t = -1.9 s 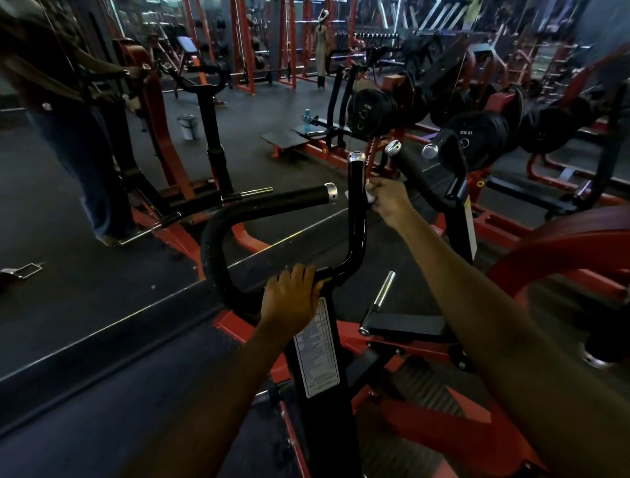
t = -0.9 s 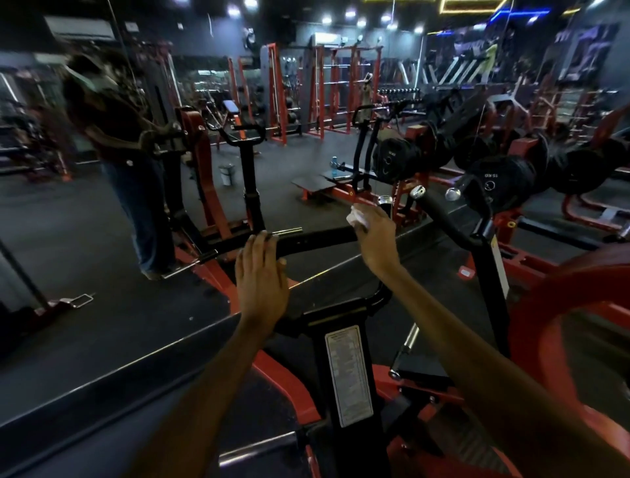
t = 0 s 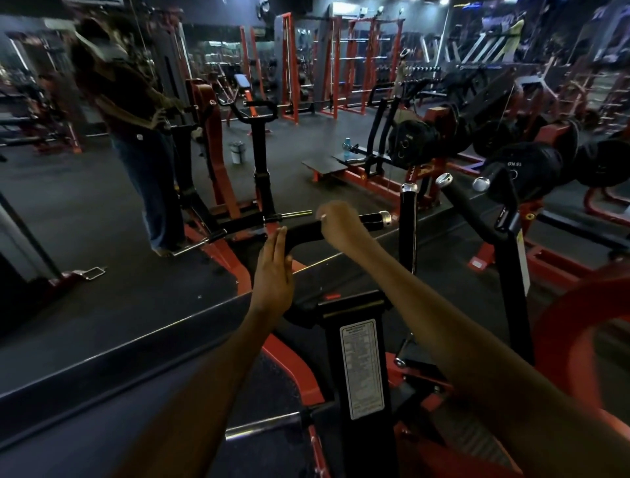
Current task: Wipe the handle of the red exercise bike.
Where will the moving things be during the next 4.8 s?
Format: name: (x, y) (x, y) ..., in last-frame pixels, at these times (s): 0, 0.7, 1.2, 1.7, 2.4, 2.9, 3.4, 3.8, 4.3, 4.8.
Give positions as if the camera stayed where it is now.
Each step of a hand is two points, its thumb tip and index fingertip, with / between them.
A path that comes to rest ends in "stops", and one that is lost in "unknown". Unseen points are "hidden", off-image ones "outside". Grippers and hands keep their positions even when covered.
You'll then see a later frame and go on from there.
white wet wipe: hidden (370, 212) (366, 214) (346, 217) (316, 221) (252, 259) (215, 316) (244, 277) (269, 242) (267, 225)
left hand: (285, 254)/(280, 228) (289, 254)/(283, 228) (283, 251)/(278, 230) (283, 250)/(277, 229) (284, 251)/(277, 231) (187, 280)/(183, 256) (173, 326)/(175, 305) (216, 276)/(221, 263) (251, 241)/(264, 231) (268, 233)/(294, 238)
right hand: (323, 222)/(320, 220) (375, 231)/(370, 209) (376, 250)/(369, 220) (353, 213)/(357, 214) (322, 248)/(315, 229) (255, 266)/(254, 241) (215, 317)/(214, 311) (243, 277)/(245, 275) (267, 243)/(268, 245) (261, 227)/(272, 222)

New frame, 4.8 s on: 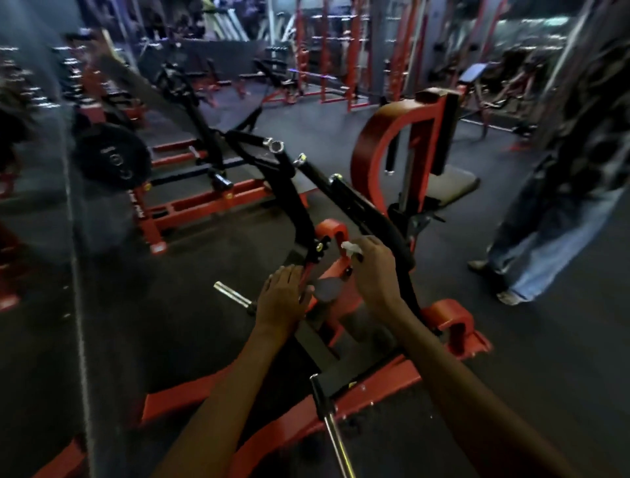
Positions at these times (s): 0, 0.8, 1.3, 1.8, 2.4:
white wet wipe: (351, 249) (391, 230) (372, 214) (355, 200) (381, 212)
left hand: (309, 286)/(297, 274) (357, 194)/(362, 194) unknown
right hand: (356, 255)/(350, 243) (390, 238)/(392, 234) unknown

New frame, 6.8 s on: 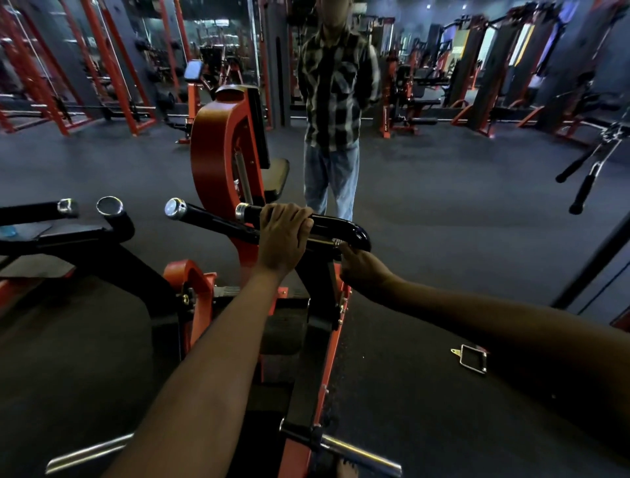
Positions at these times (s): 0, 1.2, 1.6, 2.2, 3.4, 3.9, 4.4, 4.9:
white wet wipe: (338, 243) hidden hidden (416, 226) (494, 253) (432, 215) (372, 188) (298, 165)
left hand: (307, 216)/(307, 214) (304, 214)/(305, 214) (306, 213)/(305, 215) (332, 203)/(325, 207) (471, 253)/(455, 248) (420, 227)/(405, 225) (377, 201)/(362, 202) (299, 172)/(286, 176)
right hand: (366, 273)/(366, 272) (358, 264)/(349, 258) (373, 241)/(365, 245) (423, 230)/(418, 235) (502, 252)/(494, 251) (439, 213)/(433, 216) (377, 185)/(370, 187) (304, 165)/(299, 169)

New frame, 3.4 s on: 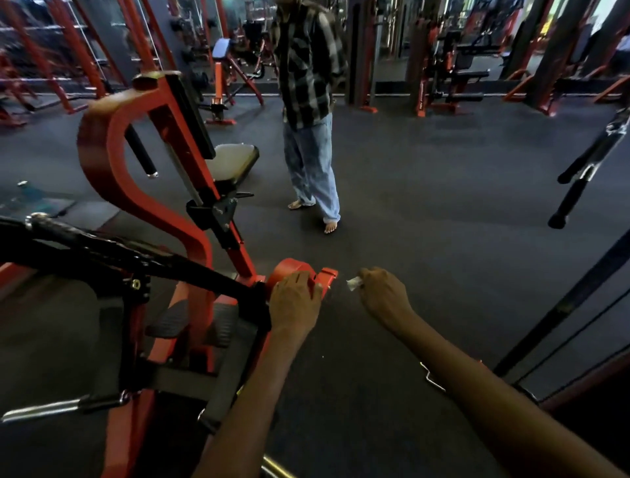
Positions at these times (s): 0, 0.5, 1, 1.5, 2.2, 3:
white wet wipe: (354, 283) (327, 225) (278, 188) (205, 160) hidden hidden
left hand: (315, 281)/(307, 272) (301, 240)/(290, 235) (276, 204)/(261, 204) (197, 169)/(185, 173) (121, 113)/(108, 107) (117, 116)/(104, 105)
right hand: (361, 283)/(359, 279) (334, 224)/(330, 225) (284, 185)/(278, 187) (213, 161)/(206, 164) (142, 128)/(139, 133) (136, 138)/(130, 134)

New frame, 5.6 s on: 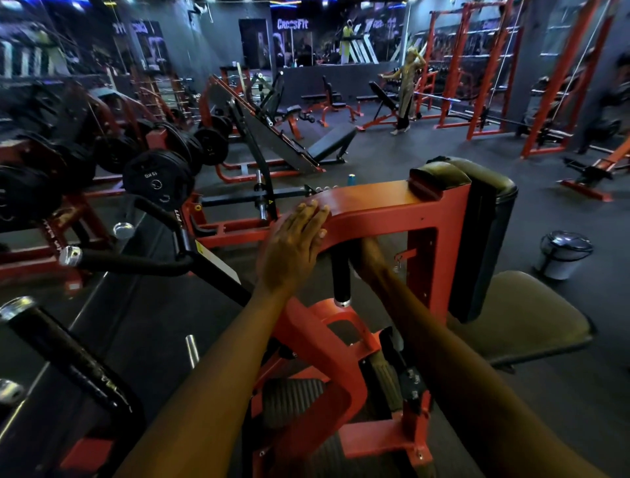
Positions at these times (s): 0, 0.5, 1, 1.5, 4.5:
white wet wipe: hidden (345, 279) (355, 304) (353, 246) (342, 311)
right hand: (359, 238)/(350, 240) (348, 253)/(343, 256) (361, 296)/(354, 295) (348, 254)/(347, 245) (348, 307)/(342, 311)

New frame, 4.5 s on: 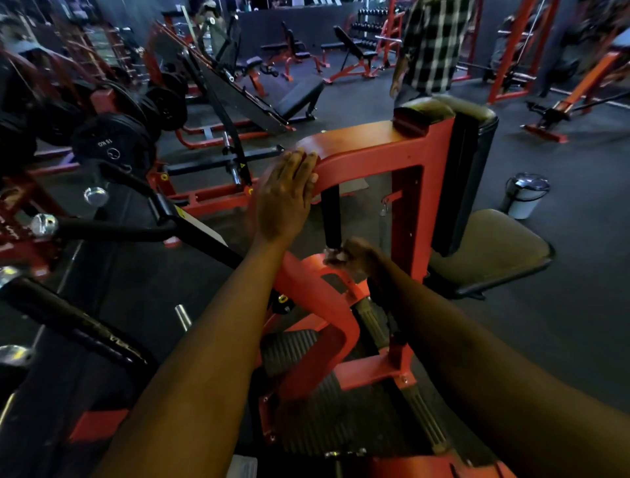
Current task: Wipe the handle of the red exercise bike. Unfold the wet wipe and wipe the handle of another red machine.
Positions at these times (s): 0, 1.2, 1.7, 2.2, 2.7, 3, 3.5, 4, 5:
white wet wipe: (336, 256) outside outside outside outside (561, 139) (471, 121) (403, 117) (279, 117)
left hand: (310, 171)/(308, 155) outside outside outside (628, 164)/(607, 160) (554, 143)/(538, 142) (472, 126)/(460, 126) (412, 122)/(403, 124) (284, 120)/(276, 120)
right hand: (340, 252)/(336, 256) outside outside outside outside (565, 134)/(562, 136) (473, 120)/(469, 119) (403, 114)/(400, 115) (282, 116)/(281, 117)

